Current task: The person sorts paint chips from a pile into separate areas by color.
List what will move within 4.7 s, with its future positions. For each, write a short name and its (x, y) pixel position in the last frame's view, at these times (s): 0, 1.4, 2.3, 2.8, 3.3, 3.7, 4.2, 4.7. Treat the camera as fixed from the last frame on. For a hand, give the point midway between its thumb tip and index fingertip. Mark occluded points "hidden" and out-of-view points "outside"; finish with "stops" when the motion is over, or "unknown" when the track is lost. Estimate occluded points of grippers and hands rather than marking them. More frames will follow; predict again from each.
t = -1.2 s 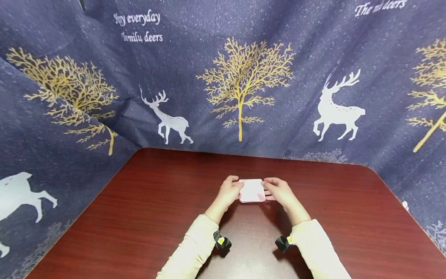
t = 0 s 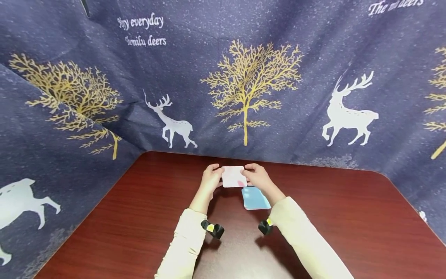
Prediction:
pink square paint chip: (234, 177) (221, 184) stops
left hand: (221, 167) (219, 168) (245, 180) (248, 187) (248, 185) (247, 185) (244, 185) (242, 190)
right hand: (242, 170) (243, 170) (269, 183) (266, 189) (265, 189) (265, 187) (266, 190) (266, 192)

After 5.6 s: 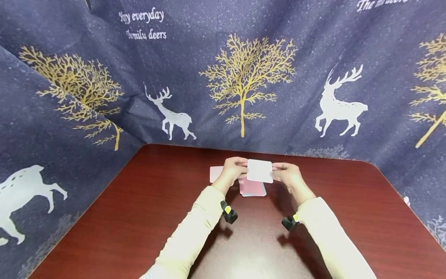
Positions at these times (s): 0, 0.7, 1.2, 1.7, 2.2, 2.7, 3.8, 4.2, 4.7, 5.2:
light blue square paint chip: (260, 170) (274, 166) (279, 169) (282, 175) (283, 176) (283, 176) (277, 178) stops
left hand: (248, 166) (263, 162) (268, 166) (271, 175) (273, 175) (271, 172) (256, 163) (250, 167) (244, 177) (241, 183)
right hand: (271, 170) (285, 166) (290, 170) (293, 178) (292, 179) (293, 179) (272, 170) (265, 174) (261, 180) (260, 183)

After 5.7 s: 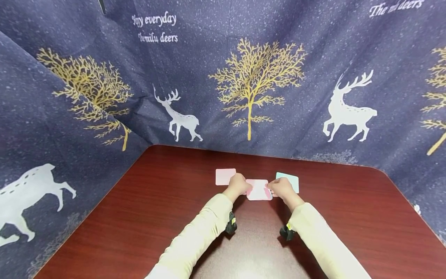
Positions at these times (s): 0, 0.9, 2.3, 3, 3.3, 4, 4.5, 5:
pink square paint chip: (259, 189) (260, 186) (243, 171) (232, 167) (227, 167) (225, 172) stops
left hand: (245, 189) (248, 183) (233, 168) (224, 164) (220, 166) (217, 173) stops
right hand: (267, 188) (269, 186) (254, 171) (244, 167) (239, 169) (234, 175) (233, 179) (231, 180)

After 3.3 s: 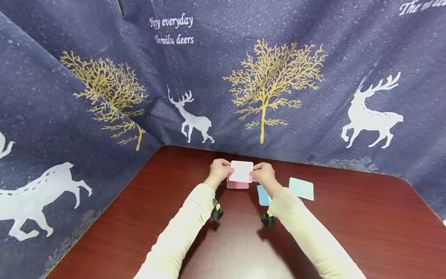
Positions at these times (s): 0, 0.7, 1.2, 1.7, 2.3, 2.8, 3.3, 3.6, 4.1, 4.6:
pink square paint chip: (241, 171) (238, 176) (238, 177) (238, 178) (240, 183) stops
light blue square paint chip: (264, 195) (264, 195) (264, 195) (264, 195) (264, 195) (264, 195) (264, 195) (264, 195) (278, 198) (276, 197)
left hand: (232, 169) (229, 175) (229, 177) (229, 177) (230, 172) (246, 172) (258, 178) (258, 183) (258, 190) (260, 190)
right hand: (251, 172) (245, 178) (245, 182) (243, 183) (251, 173) (267, 173) (279, 180) (282, 186) (282, 193) (281, 194)

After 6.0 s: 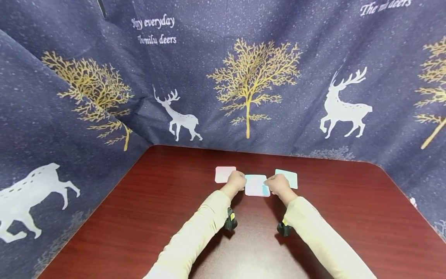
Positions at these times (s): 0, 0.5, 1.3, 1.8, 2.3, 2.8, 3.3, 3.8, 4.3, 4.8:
light blue square paint chip: (256, 184) (257, 183) (267, 170) (276, 169) (284, 170) (288, 171) stops
left hand: (244, 180) (244, 178) (256, 166) (265, 165) (273, 168) (276, 170) (278, 175) (277, 175) (276, 179) (275, 182)
right hand: (265, 184) (267, 183) (276, 171) (286, 170) (294, 171) (297, 174) (300, 178) (298, 179) stops

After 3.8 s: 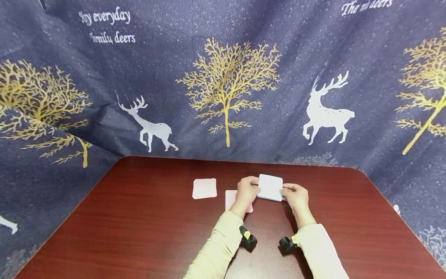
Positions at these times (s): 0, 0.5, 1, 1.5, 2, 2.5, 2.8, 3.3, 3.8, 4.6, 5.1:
light blue square paint chip: (270, 187) (270, 188) (270, 190) (271, 194) (264, 201) stops
left hand: (259, 186) (259, 191) (258, 195) (261, 184) (244, 179) (232, 182) (228, 187) (226, 190) stops
right hand: (282, 189) (282, 191) (281, 193) (281, 190) (270, 185) (259, 186) (252, 191) (249, 193) stops

